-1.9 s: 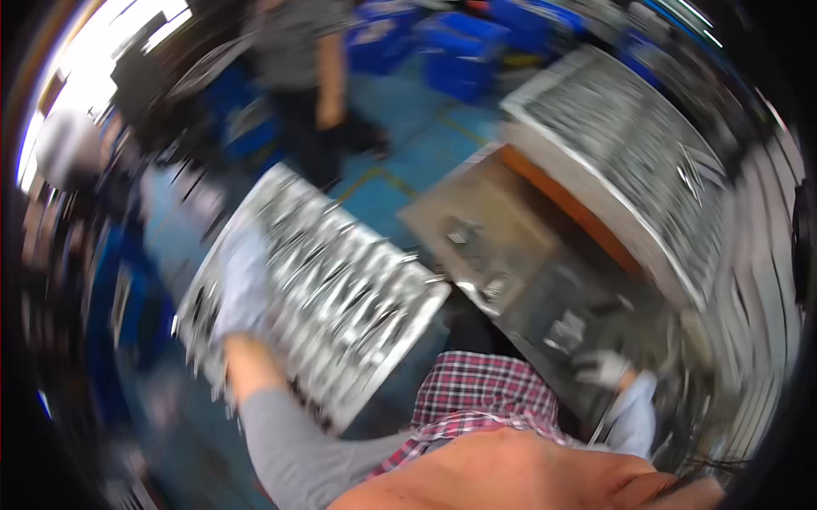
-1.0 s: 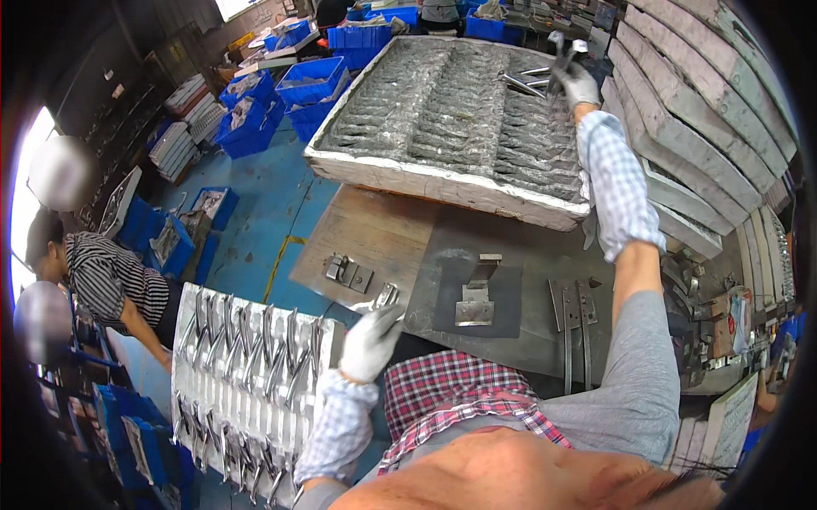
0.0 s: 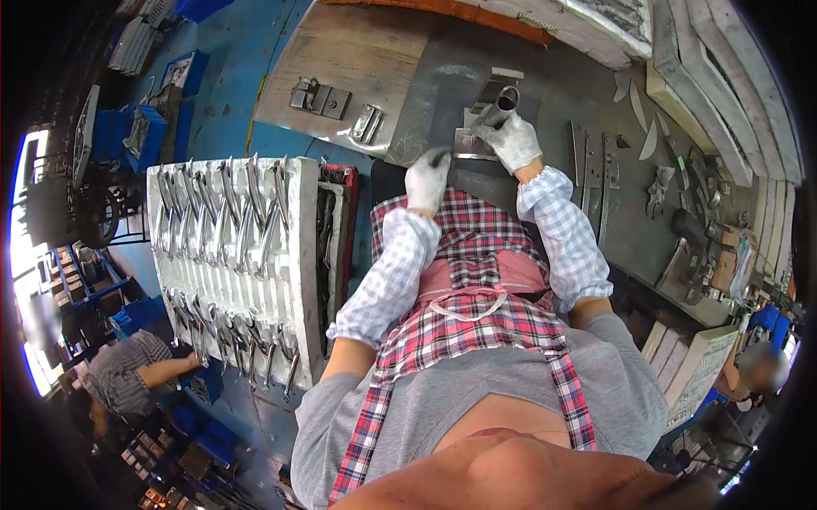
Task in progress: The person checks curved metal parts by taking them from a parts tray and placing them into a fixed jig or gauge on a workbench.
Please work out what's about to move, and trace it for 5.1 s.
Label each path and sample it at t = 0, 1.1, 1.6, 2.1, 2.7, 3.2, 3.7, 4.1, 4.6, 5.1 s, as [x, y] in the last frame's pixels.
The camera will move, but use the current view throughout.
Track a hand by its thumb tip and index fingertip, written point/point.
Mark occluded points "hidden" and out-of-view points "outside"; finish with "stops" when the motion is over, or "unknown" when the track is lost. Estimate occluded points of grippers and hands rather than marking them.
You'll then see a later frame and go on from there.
curved polished metal spout: [497, 112] [483, 112] [496, 132] [628, 120] [615, 113] [607, 111] [607, 111] [616, 114] [411, 170] [373, 163]
left hand: [448, 157]/[446, 150] [466, 144]/[450, 141] [464, 155]/[454, 152] [581, 251]/[567, 241] [579, 191]/[585, 149] [570, 199]/[582, 151] [569, 198]/[583, 149] [581, 194]/[578, 161] [409, 186]/[413, 176] [368, 173]/[381, 171]
right hand: [481, 132]/[478, 124] [489, 147]/[492, 138] [502, 144]/[508, 127] [611, 124]/[612, 120] [595, 125]/[594, 121] [571, 216]/[584, 203] [590, 213]/[587, 199] [596, 135]/[600, 127] [411, 157]/[409, 161] [369, 154]/[378, 160]

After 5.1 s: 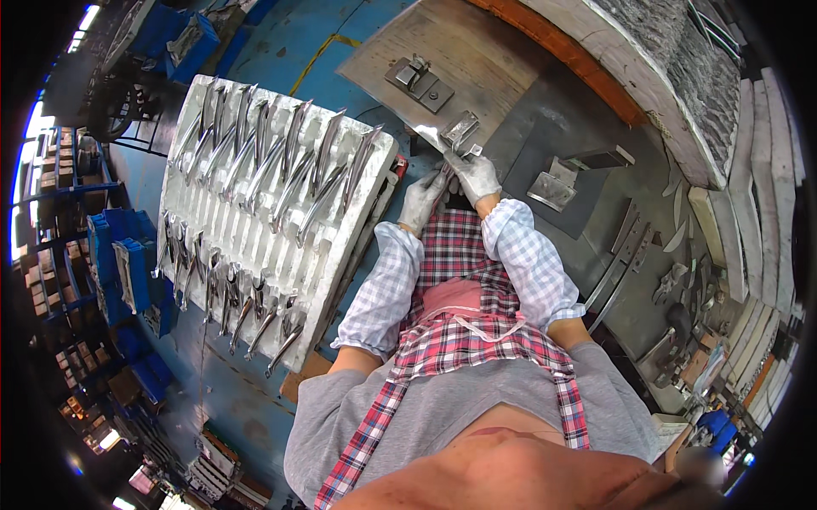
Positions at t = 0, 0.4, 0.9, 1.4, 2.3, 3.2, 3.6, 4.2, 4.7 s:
curved polished metal spout: [449, 168] [447, 168] [446, 168] [437, 155] [547, 211] [566, 165] [562, 162] [564, 164] [539, 188]
left hand: [442, 177]/[449, 178] [439, 177]/[447, 186] [448, 184]/[448, 185] [447, 183]/[443, 177] [499, 204]/[502, 226] [540, 188]/[527, 180] [538, 189]/[521, 179] [537, 187]/[521, 179] [530, 193]/[522, 187]
right hand: [445, 157]/[449, 166] [446, 162]/[441, 166] [439, 163]/[441, 164] [426, 163]/[437, 159] [534, 212]/[537, 197] [580, 227]/[585, 218] [553, 203]/[560, 194] [555, 196]/[559, 190] [542, 191]/[542, 181]

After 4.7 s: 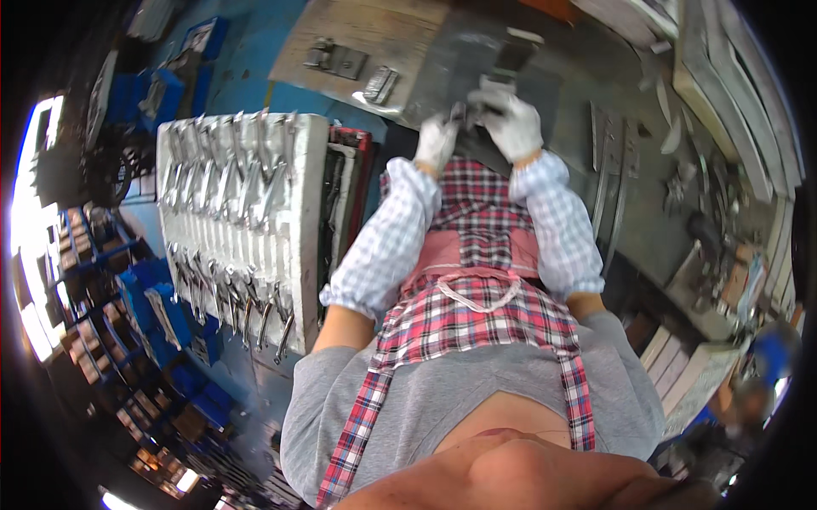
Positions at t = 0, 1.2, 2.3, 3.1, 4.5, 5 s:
curved polished metal spout: [475, 112] [528, 123] [504, 80] [502, 89] [555, 211] [522, 93]
left hand: [471, 122]/[466, 119] [480, 141]/[493, 142] [481, 112]/[472, 105] [481, 116]/[469, 113] [536, 183]/[534, 162] [477, 141]/[484, 144]
right hand: [481, 115]/[476, 105] [506, 143]/[498, 131] [505, 105]/[506, 97] [508, 122]/[508, 116] [538, 221]/[544, 212] [502, 115]/[501, 106]

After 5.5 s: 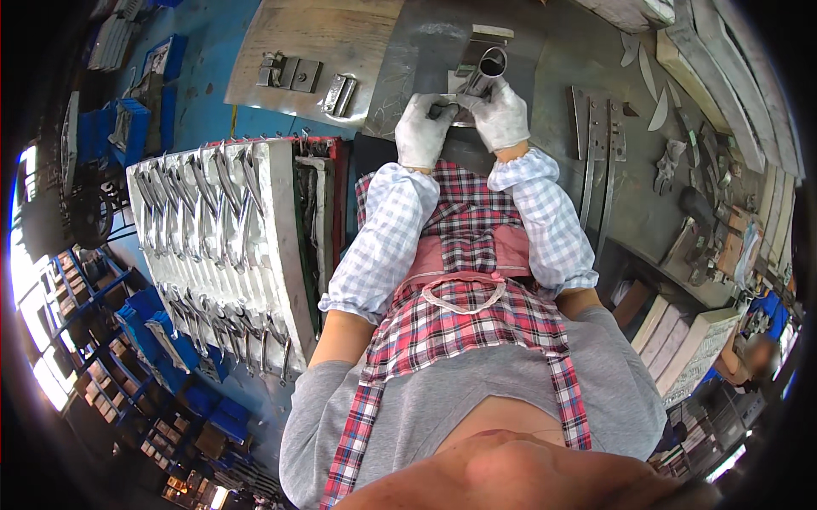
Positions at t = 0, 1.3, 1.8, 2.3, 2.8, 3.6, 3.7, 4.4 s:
curved polished metal spout: [483, 76] [376, 175] [122, 181] [124, 220] hidden hidden hidden hidden
curved polished metal spout: hidden hidden hidden hidden [269, 344] [250, 257] [335, 201] [493, 78]
left hand: [454, 109]/[443, 101] [368, 155]/[389, 131] [126, 184]/[119, 179] [132, 249]/[125, 244] [277, 302]/[270, 308] [234, 293]/[228, 291] [311, 244]/[312, 243] [433, 140]/[434, 128]
right hand: [459, 102]/[472, 83] [406, 140]/[386, 134] [448, 132]/[438, 123] [445, 120]/[436, 108] [414, 145]/[403, 137] outside [478, 123]/[463, 100] [466, 97]/[478, 84]

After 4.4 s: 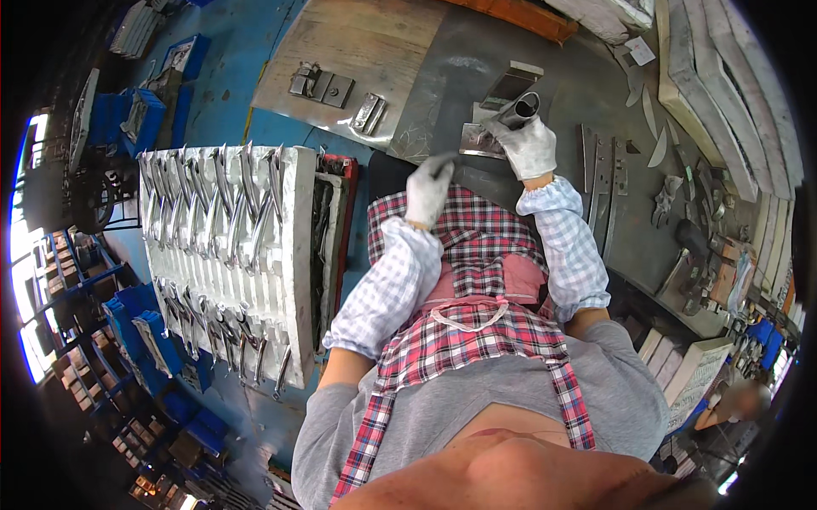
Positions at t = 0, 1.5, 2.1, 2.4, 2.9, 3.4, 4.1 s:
curved polished metal spout: [513, 112] [485, 126] [246, 338] hidden hidden hidden hidden
curved polished metal spout: hidden hidden hidden [281, 339] [386, 245] [511, 107] [498, 106]
left hand: [452, 166]/[454, 155] [477, 137]/[466, 129] [262, 338]/[253, 328] [297, 362]/[286, 357] [379, 281]/[367, 265] [459, 163]/[453, 157] [474, 140]/[461, 134]
right hand: [488, 129]/[499, 117] [503, 133]/[506, 120] [377, 218]/[366, 212] [379, 242]/[370, 239] [387, 262]/[373, 247] [488, 126]/[487, 123] [500, 148]/[503, 140]

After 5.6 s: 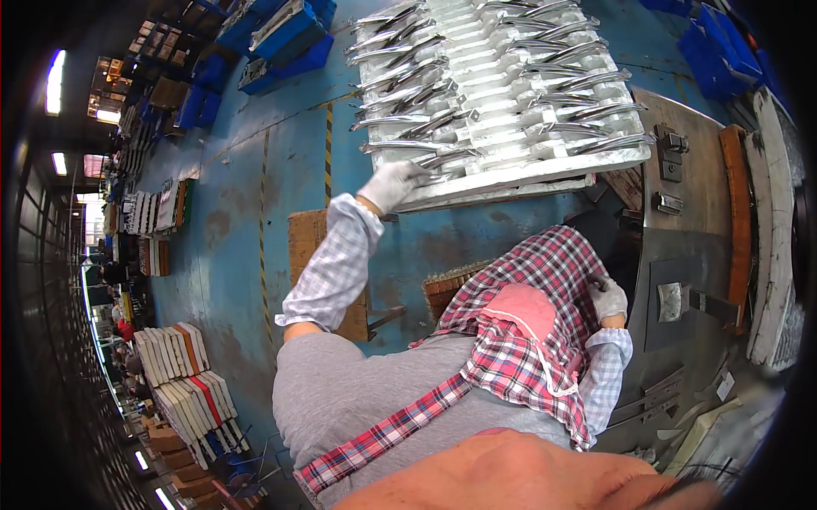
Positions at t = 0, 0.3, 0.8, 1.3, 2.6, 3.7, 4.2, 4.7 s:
curved polished metal spout: hidden [360, 133] [684, 326] [692, 306] [683, 288] hidden hidden hidden
curved polished metal spout: hidden hidden hidden hidden hidden [468, 111] [696, 315] [693, 302]
left hand: [422, 181]/[427, 169] [373, 144]/[371, 142] [614, 301]/[616, 290] [664, 281]/[665, 275] [670, 286]/[669, 269] [490, 128]/[492, 124] [621, 311]/[628, 308] [667, 293]/[669, 282]
right hand: [591, 285]/[593, 276] [585, 284]/[589, 272] [666, 302]/[667, 305] [676, 294]/[679, 296] [673, 291]/[680, 288] [587, 256]/[584, 245] [684, 305]/[686, 307] [678, 311]/[689, 309]

